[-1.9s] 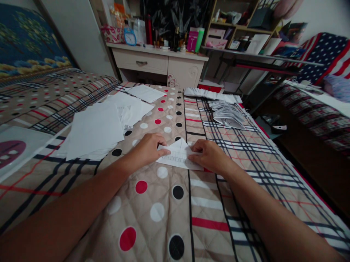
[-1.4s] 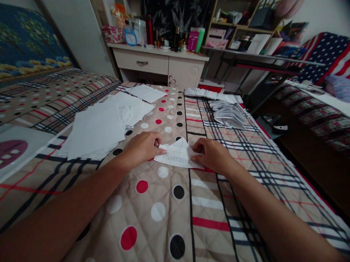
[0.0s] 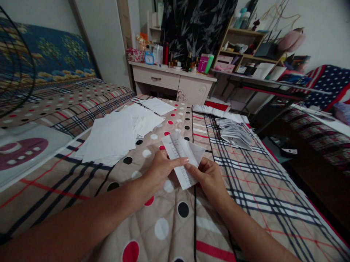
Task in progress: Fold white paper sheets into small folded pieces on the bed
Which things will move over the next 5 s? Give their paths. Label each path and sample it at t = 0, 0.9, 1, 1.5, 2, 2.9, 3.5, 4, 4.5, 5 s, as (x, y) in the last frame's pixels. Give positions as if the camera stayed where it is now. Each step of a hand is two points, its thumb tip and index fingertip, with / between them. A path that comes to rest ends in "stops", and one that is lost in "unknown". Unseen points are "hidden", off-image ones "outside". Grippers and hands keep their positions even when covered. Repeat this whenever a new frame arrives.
folded white paper: (183, 157) (190, 154) (190, 157) (186, 162) (188, 162) (190, 155) (186, 168) (184, 171) stops
left hand: (191, 160)/(186, 154) (175, 149)/(171, 155) (175, 153)/(168, 159) (171, 159)/(177, 151) (179, 175)/(182, 165) (177, 151)/(179, 151) (177, 164)/(174, 163) (174, 160)/(175, 160) (169, 161)/(172, 166) (165, 164)/(170, 170)
right hand: (185, 165)/(184, 159) (204, 154)/(202, 155) (203, 154)/(203, 155) (203, 161)/(201, 157) (206, 167)/(199, 167) (221, 158)/(213, 147) (194, 164)/(196, 160) (198, 163)/(194, 163) (206, 165)/(195, 168) (205, 168)/(195, 170)

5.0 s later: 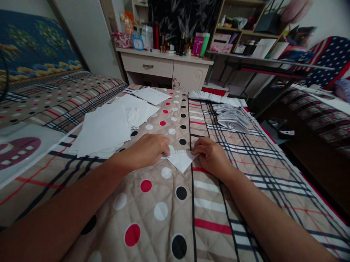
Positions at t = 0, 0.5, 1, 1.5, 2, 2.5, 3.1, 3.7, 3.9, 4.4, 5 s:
folded white paper: (182, 159) (182, 159) (183, 143) (184, 148) (184, 150) (180, 140) (179, 133) (174, 140) (173, 141) (182, 154) (181, 155)
left hand: (162, 152)/(168, 158) (173, 156)/(172, 146) (176, 141)/(171, 142) (179, 146)/(175, 147) (183, 150)/(184, 152) (176, 136)/(176, 139) (177, 137)/(175, 139) (177, 143)/(175, 148) (180, 143)/(177, 149) (183, 149)/(184, 141) (185, 150)/(181, 147)
right hand: (203, 154)/(192, 156) (190, 155)/(194, 148) (197, 145)/(200, 146) (189, 151)/(188, 150) (185, 153)/(185, 152) (194, 143)/(197, 130) (194, 142)/(197, 130) (186, 150)/(188, 137) (188, 149)/(183, 147) (191, 147)/(189, 148) (189, 150)/(186, 148)

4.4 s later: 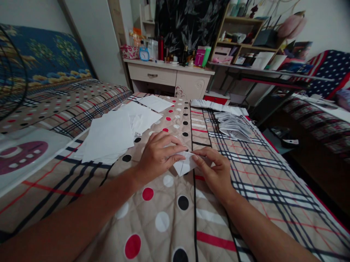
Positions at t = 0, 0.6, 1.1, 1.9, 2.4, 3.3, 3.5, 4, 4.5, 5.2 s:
folded white paper: (185, 162) (183, 163) (185, 164) (184, 169) (181, 166) (182, 161) (178, 161) (178, 151) (179, 162) (179, 163)
left hand: (186, 157)/(187, 149) (187, 158)/(184, 155) (185, 158)/(184, 153) (187, 163)/(183, 159) (180, 153)/(168, 157) (171, 144)/(165, 152) (170, 141)/(164, 150) (180, 144)/(178, 147) (179, 142)/(178, 154) (179, 142)/(179, 154)
right hand: (193, 156)/(192, 156) (192, 158)/(188, 156) (194, 157)/(192, 157) (190, 158)/(188, 160) (193, 156)/(196, 164) (196, 155)/(199, 164) (192, 160)/(198, 168) (188, 157)/(189, 162) (184, 160)/(185, 167) (184, 159)/(183, 166)

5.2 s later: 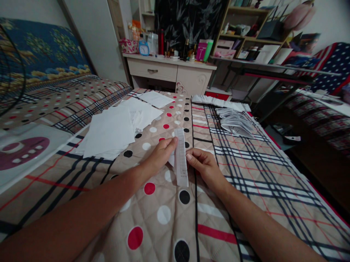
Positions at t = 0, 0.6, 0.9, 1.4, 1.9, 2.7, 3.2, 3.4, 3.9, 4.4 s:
folded white paper: (180, 158) (182, 160) (190, 153) (192, 153) (192, 152) (185, 147) (186, 151) (187, 151) (190, 152) (191, 153)
left hand: (180, 137)/(180, 149) (183, 141)/(182, 152) (178, 148)/(195, 137) (187, 153)/(190, 151) (180, 153)/(187, 150) (186, 152)/(182, 154) (189, 151)/(186, 154) (186, 146)/(181, 157) (186, 155)/(187, 148) (184, 149)/(185, 150)
right hand: (186, 155)/(184, 162) (183, 159)/(186, 163) (192, 152)/(195, 156) (195, 151)/(199, 159) (199, 150)/(202, 158) (198, 147)/(198, 141) (193, 150)/(194, 158) (193, 150)/(191, 154) (194, 150)/(195, 157) (194, 148)/(194, 156)

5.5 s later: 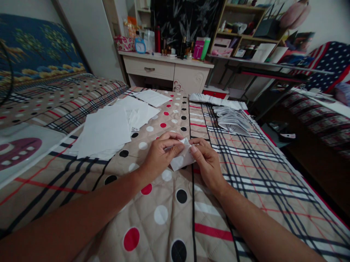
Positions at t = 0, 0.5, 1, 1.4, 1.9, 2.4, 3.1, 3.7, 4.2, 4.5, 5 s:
folded white paper: (183, 155) (184, 154) (188, 158) (185, 158) (185, 158) (184, 157) (188, 148) (185, 149) (182, 151) (180, 154) (183, 154)
left hand: (185, 144)/(187, 149) (191, 156)/(187, 140) (182, 149)/(184, 149) (182, 148)/(184, 147) (185, 151)/(188, 151) (184, 151)/(181, 143) unknown
right hand: (192, 148)/(188, 159) (196, 146)/(195, 152) (196, 146)/(194, 154) (191, 149)/(196, 154) (188, 151)/(195, 154) (193, 147)/(192, 145) (210, 138)/(198, 140) (190, 150)/(191, 152) (186, 151)/(188, 154) (184, 153)/(188, 160) (183, 156)/(180, 149)

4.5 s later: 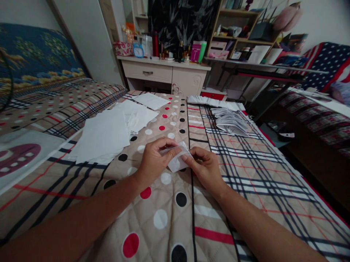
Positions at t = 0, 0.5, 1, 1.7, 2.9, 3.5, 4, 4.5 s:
folded white paper: (179, 157) (181, 157) (180, 153) (184, 161) (177, 164) (182, 154) (184, 147) (182, 157)
left hand: (181, 149)/(177, 148) (179, 147)/(175, 142) (174, 140)/(178, 137) (181, 152)/(184, 147) (185, 155)/(181, 148) (181, 149)/(176, 147) (188, 161)/(181, 169) (180, 147)/(174, 158)
right hand: (183, 156)/(186, 162) (182, 158)/(179, 151) (185, 153)/(191, 155) (186, 150)/(190, 157) (186, 150)/(188, 160) (183, 153)/(186, 153) (188, 148)/(190, 149) (187, 149)/(190, 161)

